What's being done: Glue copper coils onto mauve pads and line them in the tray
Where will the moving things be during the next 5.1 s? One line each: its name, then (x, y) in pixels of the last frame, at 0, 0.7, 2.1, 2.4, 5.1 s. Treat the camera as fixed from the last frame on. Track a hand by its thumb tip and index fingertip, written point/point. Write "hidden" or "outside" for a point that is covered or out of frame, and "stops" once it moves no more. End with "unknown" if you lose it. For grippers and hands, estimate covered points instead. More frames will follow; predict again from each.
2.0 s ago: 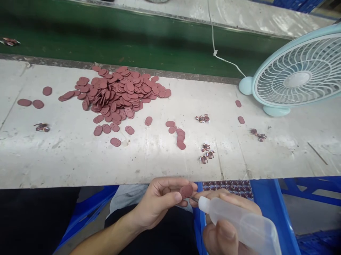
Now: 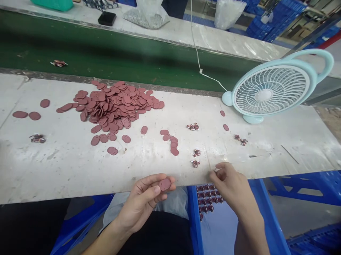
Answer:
mauve oval pad: (165, 184) (178, 195) (179, 193) (184, 192) hidden
left hand: (162, 185)/(166, 177) (176, 202)/(178, 185) (176, 195)/(178, 199) (181, 198)/(182, 199) unknown
right hand: (212, 171)/(215, 170) (184, 201)/(179, 193) (184, 197)/(181, 189) (189, 197)/(186, 190) (151, 80)/(153, 76)

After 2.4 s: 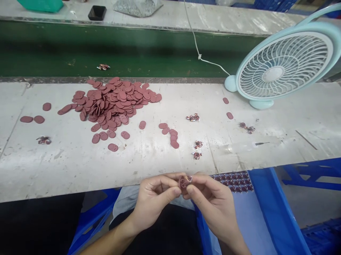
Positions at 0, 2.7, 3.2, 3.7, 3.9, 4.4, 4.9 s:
clear plastic glue bottle: (235, 147) (235, 147) (235, 147) (235, 147) (233, 146) (228, 179) (234, 188)
mauve oval pad: hidden hidden hidden (148, 159) (153, 167) (173, 178) (171, 181)
right hand: (188, 188)/(185, 182) (146, 72)/(148, 67) (183, 107)/(183, 106) (270, 148)/(246, 129) (259, 138)/(252, 137) (228, 183)/(207, 170) (231, 188)/(213, 174)

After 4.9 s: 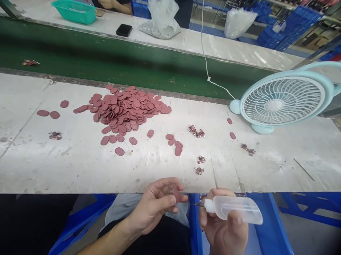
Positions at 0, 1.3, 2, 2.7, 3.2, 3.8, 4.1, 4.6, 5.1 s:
clear plastic glue bottle: (234, 210) (222, 222) (222, 227) (237, 170) stops
mauve oval pad: (175, 194) (176, 201) (176, 202) (162, 189) (166, 191) (174, 199) (176, 198) (176, 195) (193, 195)
small copper coil: hidden (196, 171) (196, 171) (196, 171) (204, 178) (184, 197) (182, 195) (182, 192) (201, 194)
left hand: (177, 197)/(178, 183) (178, 213)/(179, 192) (178, 213)/(179, 193) (160, 191)/(162, 181) (162, 193)/(163, 185) (172, 206)/(170, 197) (174, 205)/(172, 205) (173, 200)/(173, 201) (164, 174)/(169, 169)
right hand: (235, 210)/(217, 193) (206, 214)/(205, 198) (209, 219)/(204, 199) (236, 178)/(235, 168) (202, 182)/(203, 178) (180, 206)/(177, 196) (181, 205)/(176, 194) (180, 202)/(178, 194) (202, 197)/(200, 190)

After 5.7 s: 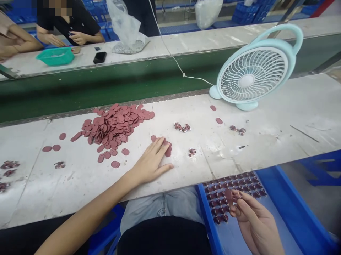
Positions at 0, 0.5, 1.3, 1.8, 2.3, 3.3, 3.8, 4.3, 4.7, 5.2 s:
mauve oval pad: (229, 198) (224, 193) hidden hidden (233, 206) (230, 216) (235, 214) (231, 207) hidden hidden
small copper coil: (235, 197) (231, 194) hidden hidden (238, 207) (235, 219) hidden hidden hidden hidden
mauve oval pad: hidden hidden hidden hidden hidden hidden hidden hidden (165, 168) (158, 178)
mauve oval pad: (116, 164) (116, 164) (117, 164) (132, 153) hidden hidden hidden hidden hidden hidden
left hand: (171, 166)/(167, 143) (147, 176)/(146, 154) (131, 171)/(125, 152) (141, 181)/(135, 156) (169, 165)/(172, 145) (157, 178)/(170, 168) unknown

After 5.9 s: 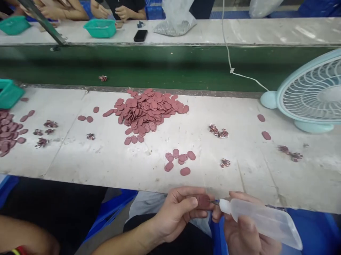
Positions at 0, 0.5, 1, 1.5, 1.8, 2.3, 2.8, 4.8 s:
clear plastic glue bottle: (261, 221) (254, 227) (253, 230) (253, 235) (253, 237) (256, 239) (261, 239) (267, 170)
right hand: (242, 214)/(237, 198) (232, 215)/(230, 199) unknown

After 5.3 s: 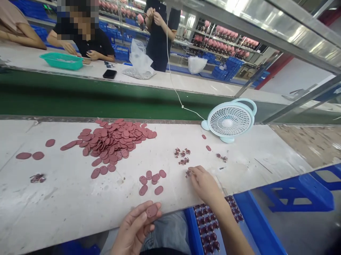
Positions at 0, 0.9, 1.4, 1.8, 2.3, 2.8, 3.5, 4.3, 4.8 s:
mauve oval pad: (152, 211) (168, 210) (178, 217) (179, 216) (178, 215) (187, 217) (224, 242) (220, 236) hidden
small copper coil: (189, 173) (193, 197) (183, 212) (183, 212) (183, 213) (193, 215) (227, 244) (222, 237) hidden
mauve oval pad: (159, 190) (159, 190) (159, 190) (159, 190) (159, 190) (159, 190) (161, 192) (154, 204) (174, 211)
left hand: (150, 210)/(153, 202) (167, 211)/(169, 203) (176, 220)/(177, 210) (177, 220)/(176, 222) (177, 219)/(178, 221) (175, 216)/(176, 212) (166, 197)/(167, 188) (159, 206)/(160, 196) (172, 207)/(173, 204)
right hand: (193, 172)/(187, 170) (191, 198)/(191, 197) (182, 218)/(181, 216) (182, 218)/(181, 216) (183, 220)/(182, 216) (196, 220)/(195, 213) (225, 242)/(225, 240) (221, 231)/(222, 231) (222, 174)/(211, 168)

